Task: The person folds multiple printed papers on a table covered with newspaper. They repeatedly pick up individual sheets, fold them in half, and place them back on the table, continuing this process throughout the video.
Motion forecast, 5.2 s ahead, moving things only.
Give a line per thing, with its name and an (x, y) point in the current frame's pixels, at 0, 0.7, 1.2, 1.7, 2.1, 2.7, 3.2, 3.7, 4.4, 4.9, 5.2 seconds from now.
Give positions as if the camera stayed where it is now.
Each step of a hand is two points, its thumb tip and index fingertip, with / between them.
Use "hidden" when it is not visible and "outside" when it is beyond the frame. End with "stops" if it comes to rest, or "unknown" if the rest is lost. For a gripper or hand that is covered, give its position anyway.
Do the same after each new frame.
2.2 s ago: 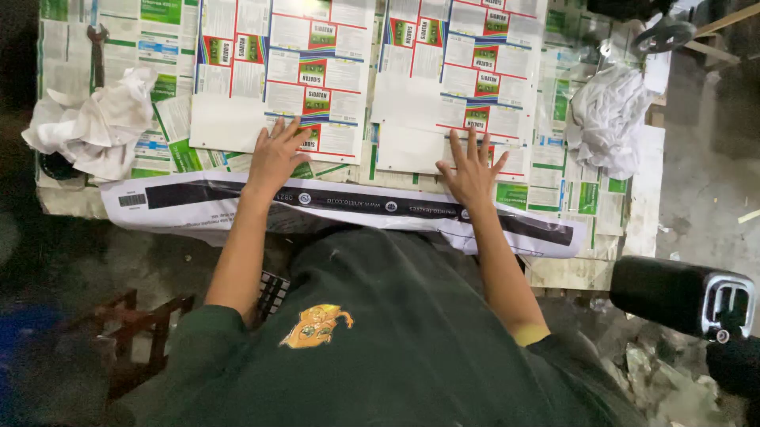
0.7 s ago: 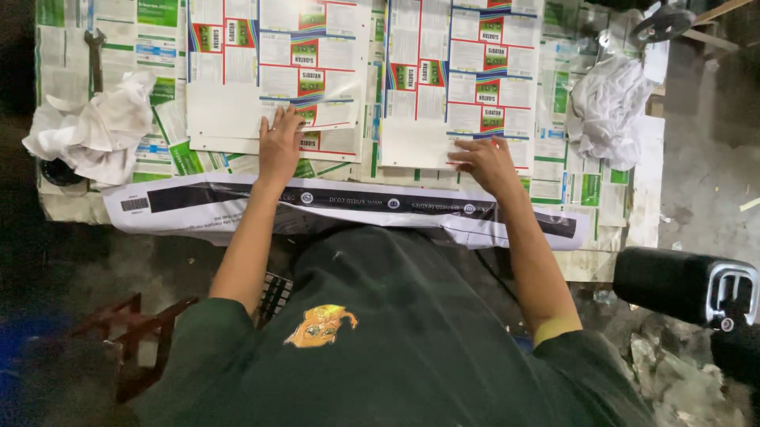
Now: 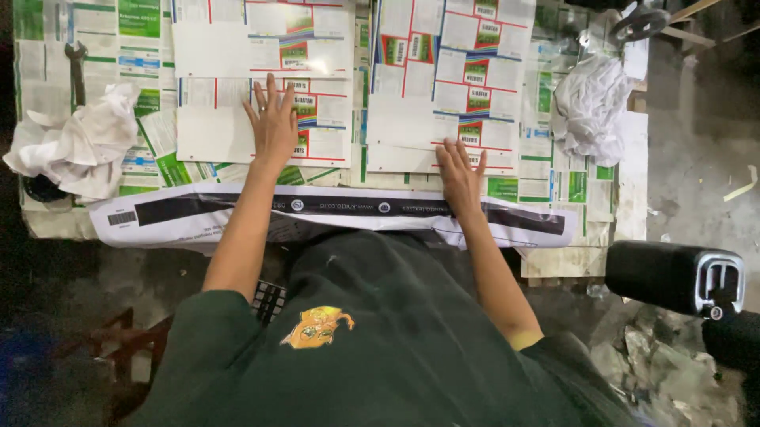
printed label sheet: (449, 71) (448, 60) (452, 34) hidden hidden hidden hidden hidden hidden hidden hidden
printed label sheet: (264, 121) (263, 75) (233, 70) (251, 87) (253, 70) (257, 9) hidden hidden hidden hidden hidden
printed label sheet: hidden (439, 135) (439, 135) (437, 90) (437, 64) (441, 59) (436, 63) (435, 60) (431, 22) hidden hidden
printed label sheet: hidden hidden hidden hidden (257, 119) (257, 119) (257, 119) (242, 87) (239, 89) (240, 55) (240, 33)
printed label sheet: hidden hidden hidden hidden hidden hidden hidden (416, 130) (416, 130) (411, 65) (415, 42)
left hand: (294, 115)/(290, 85) (295, 158)/(296, 150) (277, 133)/(275, 135) (291, 150)/(283, 127) (289, 124)/(285, 114) (306, 110)/(292, 82) (302, 165)/(301, 137) (292, 153)/(287, 151) (289, 149)/(281, 128) (286, 117)/(284, 107) (287, 103)/(284, 98)
right hand: (443, 165)/(441, 152) (424, 153)/(438, 120) (416, 176)/(431, 125) (437, 164)/(433, 150) (458, 125)/(459, 125) (427, 174)/(437, 143) (425, 162)/(437, 129) (426, 148)/(440, 115) (426, 177)/(422, 139) (429, 155)/(436, 155) (428, 157)/(439, 153)

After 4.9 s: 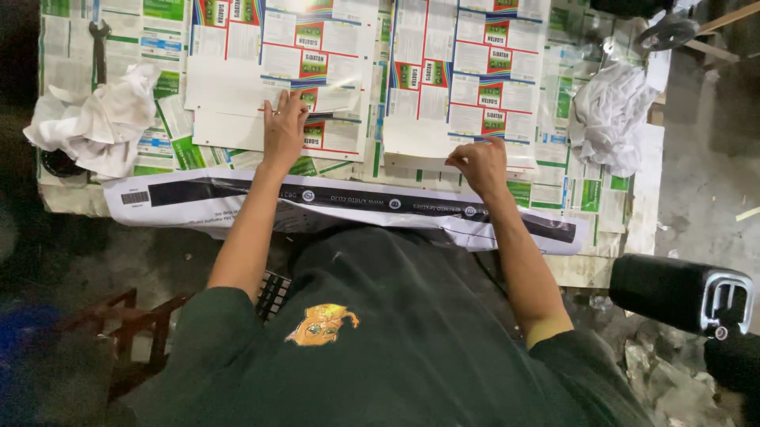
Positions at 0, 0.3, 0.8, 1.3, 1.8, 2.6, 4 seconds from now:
printed label sheet: (278, 57) (278, 33) (282, 11) hidden hidden hidden hidden
printed label sheet: (463, 83) (464, 57) (489, 4) (459, 81) (456, 47) (467, 32) hidden
printed label sheet: (277, 136) (277, 136) (277, 136) (277, 136) (287, 68) (282, 82) (278, 33)
printed label sheet: hidden hidden hidden hidden (453, 120) (453, 120) (459, 92)
left hand: (304, 113)/(303, 104) (306, 100)/(303, 95) (317, 95)/(312, 71) (318, 158)/(314, 123) (308, 147)/(307, 140) (306, 151)/(311, 128) (320, 139)/(303, 106)
right hand: (445, 162)/(453, 162) (445, 163)/(455, 160) (476, 126)/(476, 124) (435, 177)/(452, 145) (435, 118)/(455, 84) (436, 187)/(441, 145) (443, 176)/(446, 158)

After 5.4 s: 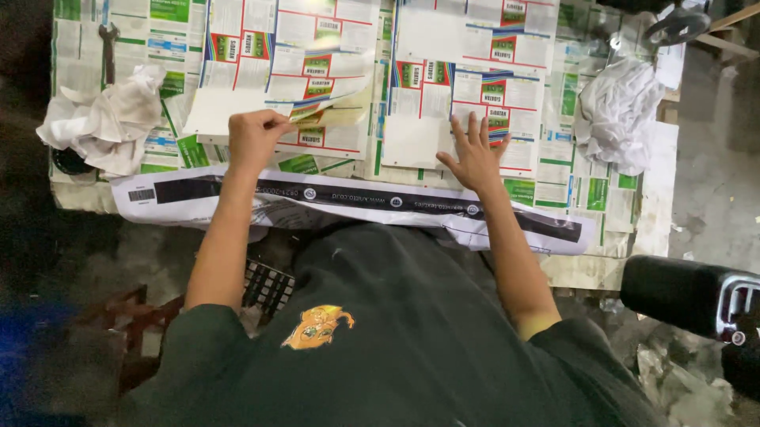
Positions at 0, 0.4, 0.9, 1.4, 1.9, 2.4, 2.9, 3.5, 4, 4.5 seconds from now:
printed label sheet: (285, 66) (277, 61) (292, 49) (292, 23) hidden hidden hidden hidden hidden hidden
printed label sheet: (462, 120) (462, 120) (473, 72) (475, 74) (468, 74) (470, 47) (475, 12) hidden hidden hidden
printed label sheet: hidden hidden (286, 119) (286, 119) (286, 119) (287, 46) (285, 44) (290, 36) (295, 10) hidden
printed label sheet: hidden hidden hidden hidden hidden (456, 106) (456, 106) (474, 48) (483, 31) (468, 57)
left hand: (292, 126)/(286, 121) (293, 121)/(292, 109) (303, 113)/(303, 109) (310, 92)/(304, 66) (320, 152)/(316, 111) (310, 138)/(312, 122) (304, 143)/(314, 116) (310, 110)/(316, 90) (311, 74)/(319, 39) (328, 154)/(322, 109)
right hand: (437, 155)/(455, 116) (456, 171)/(448, 147) (480, 140)/(482, 140) (465, 161)/(463, 142) (436, 165)/(452, 131) (439, 143)/(454, 109) (436, 172)/(449, 123) (469, 133)/(472, 135) (475, 139)/(472, 127) (433, 169)/(446, 134)

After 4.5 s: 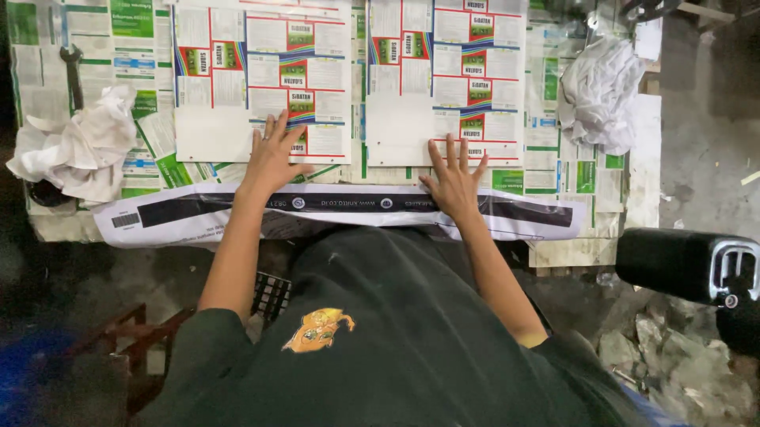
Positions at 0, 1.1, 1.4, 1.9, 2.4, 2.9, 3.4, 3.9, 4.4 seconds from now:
printed label sheet: (445, 82) (435, 46) (439, 24) hidden hidden hidden hidden hidden hidden
printed label sheet: (264, 83) (252, 83) (264, 76) (265, 53) (267, 23) hidden hidden hidden hidden
printed label sheet: hidden (438, 119) (438, 119) (447, 69) (451, 79) (443, 78) (438, 61) (438, 33) hidden
printed label sheet: hidden hidden hidden (256, 132) (256, 132) (256, 132) (242, 85) (235, 89) (247, 86)
left hand: (312, 171)/(302, 126) (275, 156)/(283, 150) (288, 152)/(293, 143) (292, 114)/(296, 108) (304, 108)/(302, 81) (301, 166)/(297, 137) (283, 152)/(281, 149) (276, 162)/(282, 159) (280, 146)/(290, 133)
right hand: (421, 177)/(431, 142) (416, 170)/(429, 126) (434, 175)/(427, 150) (465, 134)/(464, 136) (428, 185)/(439, 155) (414, 176)/(428, 139) (413, 159)/(426, 124) (413, 165)/(425, 121) (435, 175)/(433, 145)

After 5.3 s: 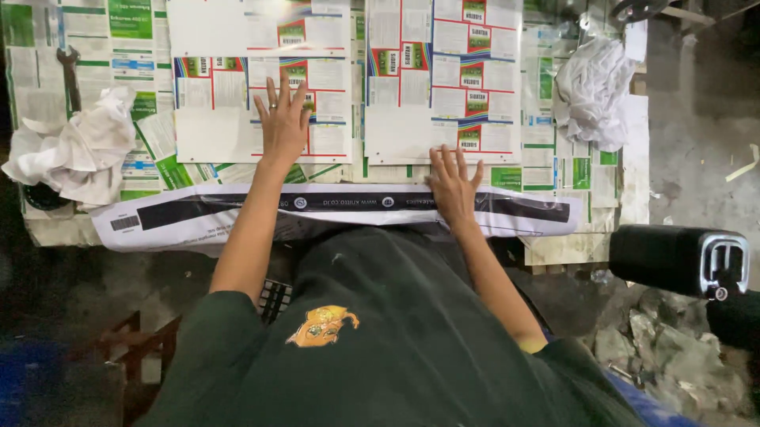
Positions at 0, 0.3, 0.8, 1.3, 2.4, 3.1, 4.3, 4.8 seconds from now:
printed label sheet: (443, 81) (444, 78) (443, 57) (446, 25) hidden hidden hidden hidden
printed label sheet: (262, 110) (262, 110) (265, 77) (250, 67) (264, 49) (267, 4) hidden hidden
printed label sheet: hidden hidden hidden (442, 120) (467, 51) (445, 70) (444, 13) hidden
printed label sheet: hidden hidden hidden hidden (273, 102) (273, 102) (269, 63) (271, 52)
printed label sheet: hidden hidden hidden hidden hidden hidden (444, 99) (447, 63)
left hand: (309, 114)/(304, 84) (318, 170)/(305, 128) (293, 158)/(294, 148) (286, 142)/(288, 141) (292, 114)/(299, 86) (317, 168)/(307, 127) (296, 156)/(301, 128) (299, 137)/(302, 113)
right hand: (426, 179)/(434, 150) (418, 183)/(429, 148) (420, 156)/(431, 121) (418, 165)/(431, 119) (484, 111)/(481, 101) (419, 165)/(433, 130) (417, 170)/(423, 127) (436, 137)/(436, 134)

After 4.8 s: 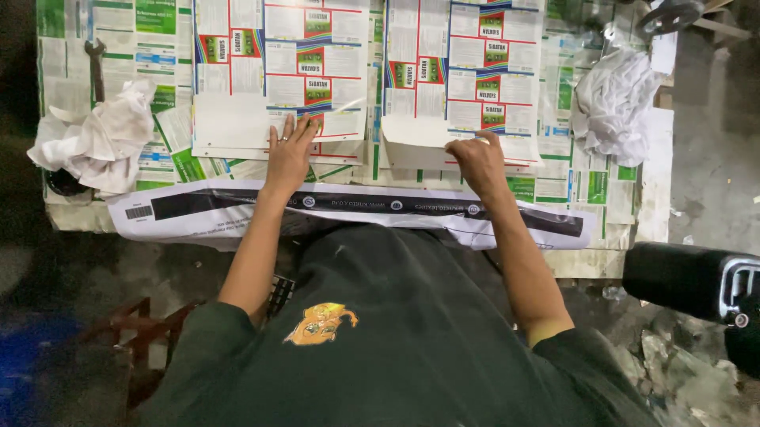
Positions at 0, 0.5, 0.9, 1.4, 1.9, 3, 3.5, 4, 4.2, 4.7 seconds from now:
printed label sheet: (280, 71) (284, 54) (284, 37) outside hidden hidden hidden hidden hidden hidden
printed label sheet: (463, 77) (464, 75) (490, 63) (449, 75) (460, 56) hidden hidden hidden hidden hidden
printed label sheet: hidden (283, 128) (283, 128) (283, 128) (283, 128) (274, 64) (276, 45) (281, 12) (280, 1) hidden
printed label sheet: hidden hidden hidden hidden (455, 141) (466, 77) (481, 52) (461, 77) (461, 79) (466, 53)
left hand: (311, 145)/(315, 121) (313, 118)/(316, 96) (305, 96)/(312, 63) (338, 152)/(329, 117) (323, 156)/(323, 141) (311, 134)/(318, 121) (317, 102)/(323, 91) (326, 84)/(327, 56) (332, 119)/(326, 89) (325, 156)/(325, 136)
right hand: (448, 151)/(449, 148) (454, 146)/(456, 143) (484, 119)/(479, 105) (436, 168)/(451, 134) (447, 131)/(462, 95) (444, 158)/(460, 155) (488, 108)/(480, 94) (433, 182)/(444, 149) (430, 177)/(444, 142) (438, 133)/(451, 98)

